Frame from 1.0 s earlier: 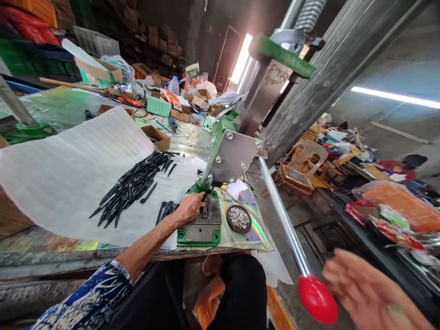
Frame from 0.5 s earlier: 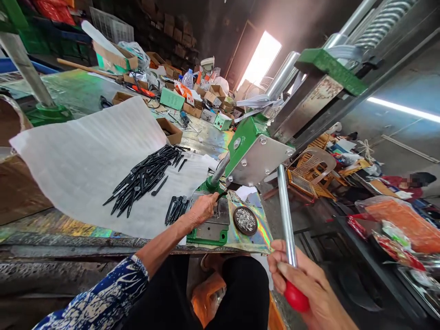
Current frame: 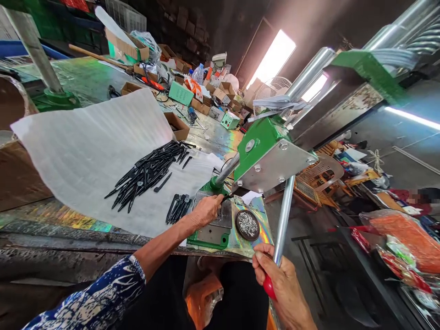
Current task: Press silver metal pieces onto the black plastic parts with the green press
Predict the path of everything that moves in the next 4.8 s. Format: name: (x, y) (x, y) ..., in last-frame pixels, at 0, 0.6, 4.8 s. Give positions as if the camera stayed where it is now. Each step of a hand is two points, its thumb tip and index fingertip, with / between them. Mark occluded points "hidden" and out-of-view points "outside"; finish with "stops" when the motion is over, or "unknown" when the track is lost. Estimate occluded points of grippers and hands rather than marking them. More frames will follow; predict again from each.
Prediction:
steel press lever with red knob: (280, 235) (275, 223) (330, 269)
left hand: (216, 207)/(221, 203) (215, 207)/(220, 204) (155, 187)/(152, 189)
right hand: (257, 248)/(256, 250) (252, 237)/(251, 239) unknown

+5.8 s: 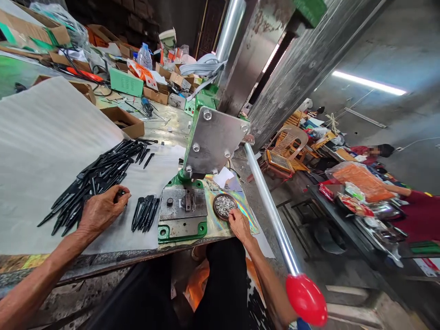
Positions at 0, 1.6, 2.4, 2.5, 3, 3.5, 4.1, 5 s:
slim black plastic part: (122, 193) (138, 203) (178, 226) (177, 224) (173, 224) (173, 222) (175, 223) (178, 193)
tiny silver metal piece: hidden (231, 215) (194, 238) (193, 236) (191, 238) (189, 238) (186, 234) hidden
left hand: (128, 194)/(126, 194) (156, 205)/(150, 205) (186, 221)/(184, 226) (185, 222)/(183, 227) (186, 226)/(183, 227) (188, 226)/(184, 227) (185, 224)/(184, 226) (184, 196)/(184, 198)
right hand: (228, 212)/(228, 215) (230, 209)/(231, 216) (196, 237)/(197, 242) (195, 237)/(197, 243) (192, 240)/(194, 247) (192, 239)/(194, 246) (187, 231)/(189, 236) (211, 248)/(208, 244)

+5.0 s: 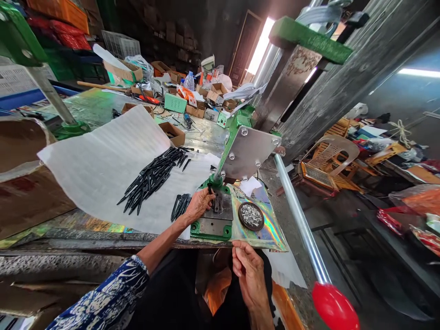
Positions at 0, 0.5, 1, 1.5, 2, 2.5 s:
steel press lever with red knob: (309, 240) (309, 240) (296, 234) (282, 228) (265, 213) (264, 213)
slim black plastic part: (210, 193) (211, 194) (215, 194) (217, 194) stops

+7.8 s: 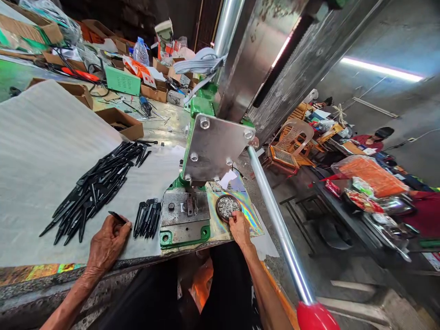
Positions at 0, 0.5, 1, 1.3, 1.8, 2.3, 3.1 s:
slim black plastic part: (119, 218) (117, 219) (108, 221) (105, 232) (155, 239) (159, 240) (161, 239)
tiny silver metal piece: hidden hidden (232, 215) (232, 216) (225, 217) (185, 238) (183, 237)
left hand: (130, 223)/(124, 223) (133, 222)/(127, 220) (129, 221)/(120, 221) (127, 232)/(122, 228) (163, 236)/(160, 237) (172, 235)/(171, 237) (173, 237)/(172, 238)
right hand: (229, 215)/(231, 216) (230, 213)/(231, 215) (232, 211)/(232, 216) (231, 212)/(233, 216) (224, 216)/(227, 217) (188, 237)/(191, 239) (186, 236)/(187, 242)

